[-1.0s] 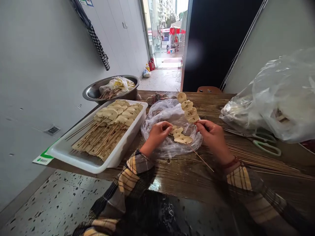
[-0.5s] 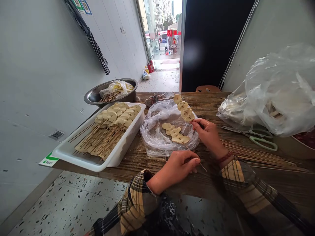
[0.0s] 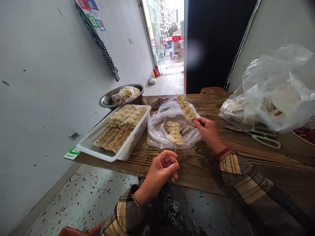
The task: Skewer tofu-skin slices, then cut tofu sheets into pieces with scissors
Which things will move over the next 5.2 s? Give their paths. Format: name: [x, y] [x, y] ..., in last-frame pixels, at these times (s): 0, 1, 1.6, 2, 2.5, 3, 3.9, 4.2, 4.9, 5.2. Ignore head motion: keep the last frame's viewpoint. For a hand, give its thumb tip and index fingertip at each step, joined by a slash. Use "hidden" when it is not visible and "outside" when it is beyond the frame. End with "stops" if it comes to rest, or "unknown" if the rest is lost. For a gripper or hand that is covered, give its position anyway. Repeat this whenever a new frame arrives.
bamboo skewer loaded with tofu-skin slices: [188, 113] [188, 113] [182, 118] [182, 119] [182, 119] [182, 119] [182, 117] [185, 114] stops
bamboo skewer loaded with tofu-skin slices: [175, 136] [155, 126] [154, 131] [149, 120] stops
left hand: [180, 164]/[176, 159] [160, 143]/[162, 138] [175, 158]/[177, 154] [174, 147]/[175, 142] [168, 131]/[170, 132] [175, 132]/[177, 134] [179, 128]/[182, 129] [178, 127]/[182, 126] [169, 119]/[171, 120] [169, 127]/[172, 129]
right hand: [194, 121]/[191, 123] [193, 122]/[190, 124] [187, 127]/[186, 128] [187, 127]/[186, 129] [187, 126]/[185, 129] [187, 127]/[186, 128] [188, 125]/[186, 127] [190, 123]/[189, 124] stops

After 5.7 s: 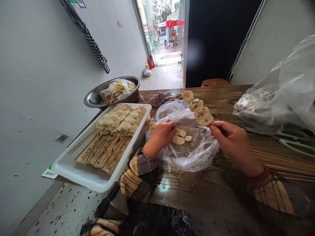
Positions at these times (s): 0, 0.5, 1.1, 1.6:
bamboo skewer loaded with tofu-skin slices: [202, 115] [196, 119] [182, 128] [191, 117]
left hand: [173, 131]/[176, 132] [174, 119]/[176, 116] [175, 120]/[173, 117] [184, 126]/[185, 128]
right hand: [210, 129]/[206, 128] [206, 131]/[202, 132] [197, 140]/[194, 141] [200, 135]/[198, 135]

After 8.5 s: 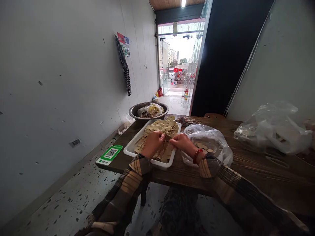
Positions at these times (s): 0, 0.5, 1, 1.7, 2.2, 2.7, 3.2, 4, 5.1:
thin bamboo skewer: hidden hidden hidden hidden hidden hidden hidden [213, 141] [208, 144]
left hand: [164, 134]/[162, 139] [167, 141]/[165, 144] [188, 150]/[185, 152] [206, 140]/[207, 142] [204, 142]/[205, 144] [202, 140]/[204, 142] [199, 138]/[201, 138] [200, 143]/[202, 143] [201, 135]/[199, 134]
right hand: [170, 142]/[173, 147] [194, 153]/[195, 159] [245, 147]/[240, 150] [241, 154]/[239, 154] [236, 152]/[239, 155] [238, 147]/[240, 150] [252, 142]/[248, 141] [211, 140]/[209, 142] [208, 145]/[204, 145]

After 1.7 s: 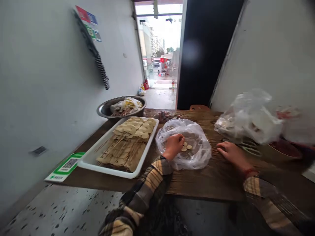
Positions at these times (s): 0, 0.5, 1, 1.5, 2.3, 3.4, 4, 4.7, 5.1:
thin bamboo skewer: hidden hidden hidden hidden [190, 138] [184, 143] stops
left hand: [183, 139]/[184, 140] [181, 140]/[182, 142] [178, 139]/[181, 140] [176, 136]/[178, 136] [177, 142]/[179, 141] [176, 133]/[175, 133] [180, 134]/[178, 134] stops
right hand: [218, 148]/[216, 148] [213, 146]/[215, 149] [215, 142]/[216, 145] [227, 136]/[223, 135] [187, 137]/[186, 139] [185, 144]/[181, 144] stops

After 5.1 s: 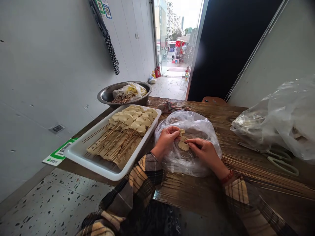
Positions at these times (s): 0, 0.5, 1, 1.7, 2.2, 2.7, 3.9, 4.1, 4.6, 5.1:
thin bamboo skewer: [188, 142] [190, 142] [192, 141] [190, 141] [199, 133] [199, 133] [189, 142] stops
round tofu-skin slice: [181, 132] [181, 132] [188, 137] [184, 131] [198, 129] [198, 130] [188, 140] stops
round tofu-skin slice: [183, 146] [183, 146] [183, 146] [183, 146] [183, 146] [188, 147] [174, 125] stops
left hand: [183, 132]/[181, 132] [182, 133]/[180, 133] [188, 136]/[185, 135] [186, 129]/[185, 135] [188, 140]/[187, 142] [186, 147]/[187, 147] [175, 126]/[173, 124] [176, 126]/[173, 126] [174, 125]/[172, 125] [178, 126]/[174, 127]
right hand: [190, 143]/[185, 142] [188, 143]/[187, 146] [190, 141]/[188, 143] [189, 141]/[186, 142] [200, 134]/[198, 136] [200, 135]/[197, 137] [192, 145]/[189, 147] stops

